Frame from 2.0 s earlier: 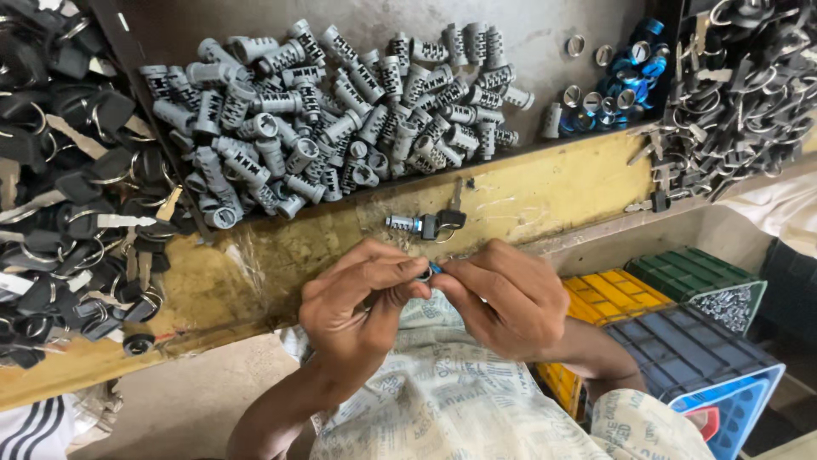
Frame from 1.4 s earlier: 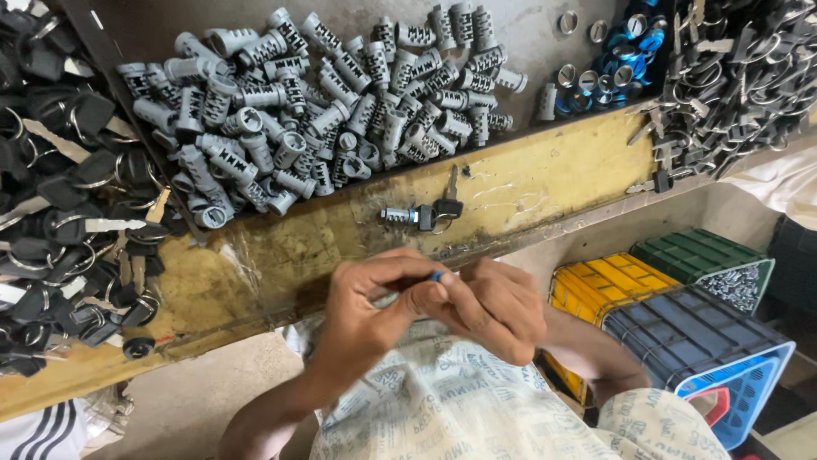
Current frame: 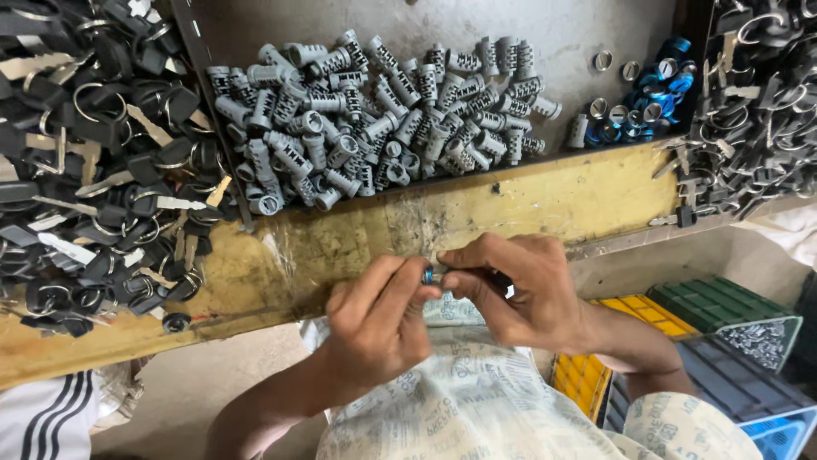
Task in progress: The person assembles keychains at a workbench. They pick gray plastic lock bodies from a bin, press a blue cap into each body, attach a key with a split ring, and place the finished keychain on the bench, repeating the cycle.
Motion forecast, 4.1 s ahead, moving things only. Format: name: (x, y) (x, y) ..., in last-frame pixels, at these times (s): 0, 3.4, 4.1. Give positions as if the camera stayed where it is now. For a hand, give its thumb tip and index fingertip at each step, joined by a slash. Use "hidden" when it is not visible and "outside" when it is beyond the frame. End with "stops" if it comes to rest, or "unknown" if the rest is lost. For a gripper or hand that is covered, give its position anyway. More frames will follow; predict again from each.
tiny metal lock insert: hidden (398, 221) (455, 194)
left hand: (427, 279)/(427, 255) (389, 222)/(399, 226) (445, 196)/(447, 194)

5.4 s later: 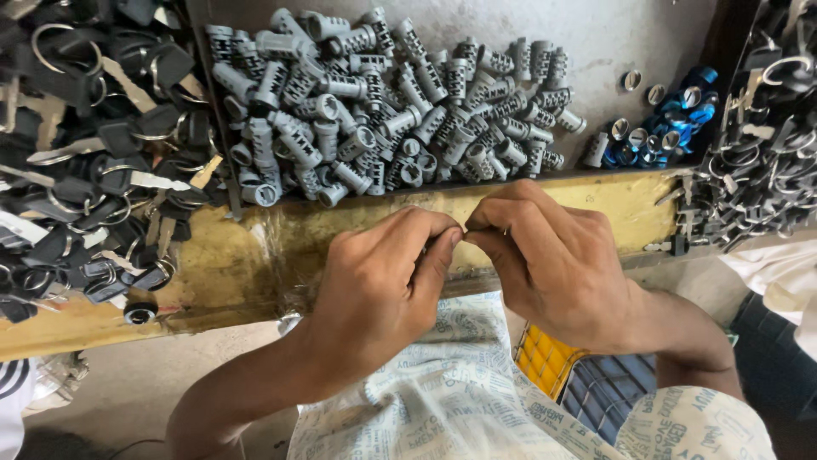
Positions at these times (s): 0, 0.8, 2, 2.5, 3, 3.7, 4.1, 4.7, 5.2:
gray lock cylinder: (596, 149) (596, 149) (596, 149) (596, 149) (596, 149) (596, 149) (596, 149) (560, 127) (573, 135)
tiny metal lock insert: (463, 233) (367, 227) (373, 245) (374, 248) (433, 262) (446, 255) (425, 241) (437, 226) (437, 228)
left hand: (456, 239)/(448, 236) (362, 234)/(362, 230) (368, 252)/(369, 249) (368, 255)/(379, 259) (417, 259)/(433, 258) (439, 258)/(446, 251) (421, 245)/(427, 245) (432, 227)/(435, 228) (431, 230)/(432, 232)
right hand: (475, 238)/(487, 220) outside unknown

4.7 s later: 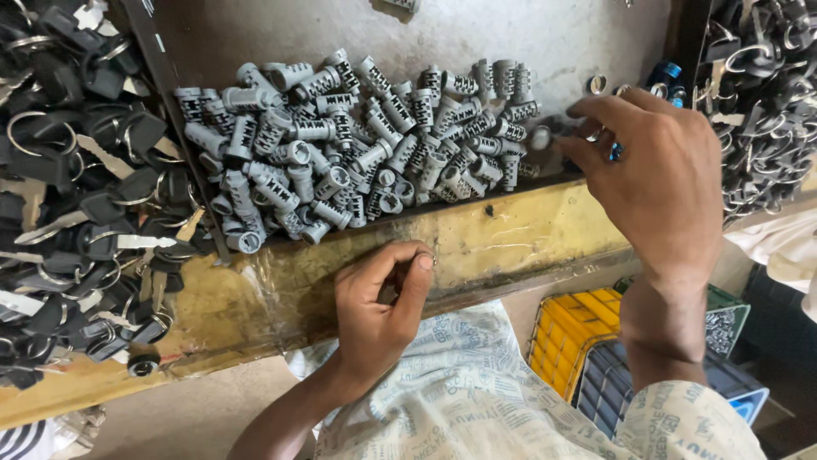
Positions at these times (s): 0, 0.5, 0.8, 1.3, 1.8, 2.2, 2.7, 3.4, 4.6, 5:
gray lock cylinder: (543, 135) (556, 142) (565, 146) (546, 179) (526, 213) (487, 268) (474, 263) (447, 270) (450, 262) (472, 283)
blue metal cap: (596, 84) (596, 84) (596, 84) (596, 84) (596, 84) (596, 84) (596, 84) (596, 84) hidden (487, 281)
tiny metal lock insert: (433, 258) (433, 260) (433, 264) (431, 261) (464, 271) (492, 269) (482, 263) hidden hidden hidden
left hand: (428, 261)/(431, 260) (427, 264)/(428, 264) (427, 268)/(429, 269) (427, 264)/(429, 266) (459, 277)/(468, 284) (484, 272)/(491, 287) (474, 264)/(473, 269) (488, 276)/(477, 254) (478, 266)/(471, 260) (515, 294)/(505, 282)
right hand: (567, 137)/(579, 107) (566, 146)/(569, 141) (574, 147)/(583, 136) (567, 149)/(570, 125) (546, 200)/(541, 197) (504, 274)/(515, 247) (496, 270)/(506, 250) (469, 283)/(502, 259) (609, 91)/(615, 99) (533, 286)/(536, 261)

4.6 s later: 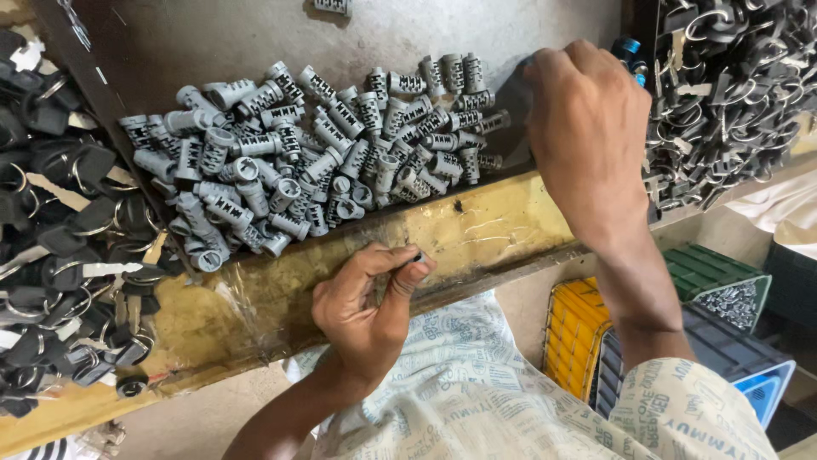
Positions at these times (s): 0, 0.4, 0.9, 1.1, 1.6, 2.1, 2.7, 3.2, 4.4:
gray lock cylinder: (416, 258) (442, 276) (453, 284) (457, 288) (426, 278) (417, 288) (404, 291) (391, 306) (438, 289)
blue metal cap: hidden (449, 274) (456, 280) (459, 282) (431, 273) (422, 281) (413, 282) (402, 299) (455, 290)
pair of black keys on a ring: hidden hidden hidden hidden hidden hidden (629, 212) (437, 298) (472, 281)
small bunch of black keys: hidden hidden hidden hidden (637, 177) (544, 193) stops
left hand: (418, 261)/(411, 256) (450, 286)/(439, 275) (461, 316)/(468, 299) (473, 290)/(485, 281) (441, 277)/(439, 259) (432, 287)/(432, 268) (418, 291)/(421, 276) (405, 308)/(408, 288) (432, 303)/(464, 292)
right hand: (527, 70)/(535, 79) (468, 277)/(462, 251) (452, 319)/(468, 300) (467, 291)/(476, 285) (607, 198)/(659, 183) (585, 221)/(599, 203) (647, 229)/(659, 215) (453, 311)/(451, 297) (592, 100)/(590, 97)

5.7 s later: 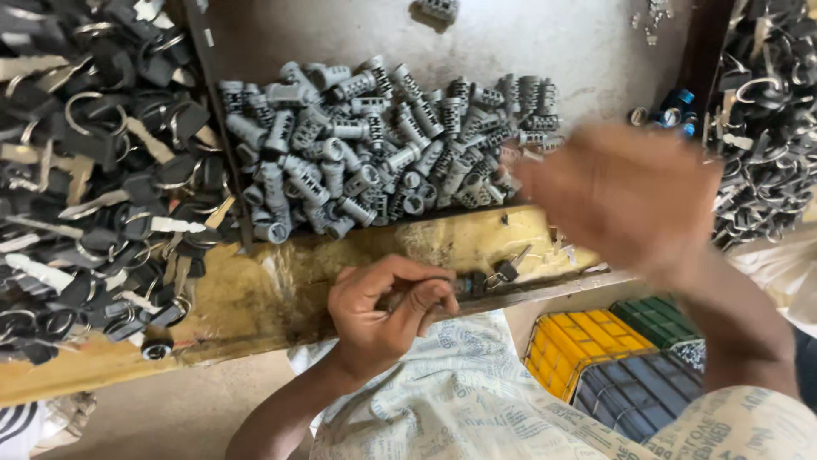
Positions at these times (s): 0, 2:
left hand: (442, 282)/(444, 283) (417, 255)/(420, 253)
right hand: (514, 171)/(518, 171) outside

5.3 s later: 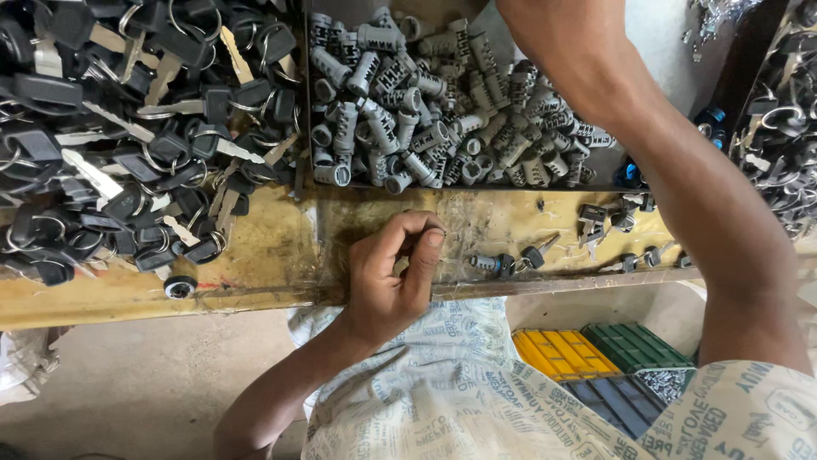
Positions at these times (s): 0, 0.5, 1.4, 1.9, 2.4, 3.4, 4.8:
tiny metal lock insert: (443, 231) (438, 228) (510, 232) (545, 239) (532, 233) (495, 227) (553, 204)
left hand: (437, 235)/(440, 229) (430, 231)/(433, 226) (494, 229)/(506, 235) (525, 239)/(535, 242) (513, 232)/(524, 227) (488, 230)/(490, 232) (551, 213)/(542, 208)

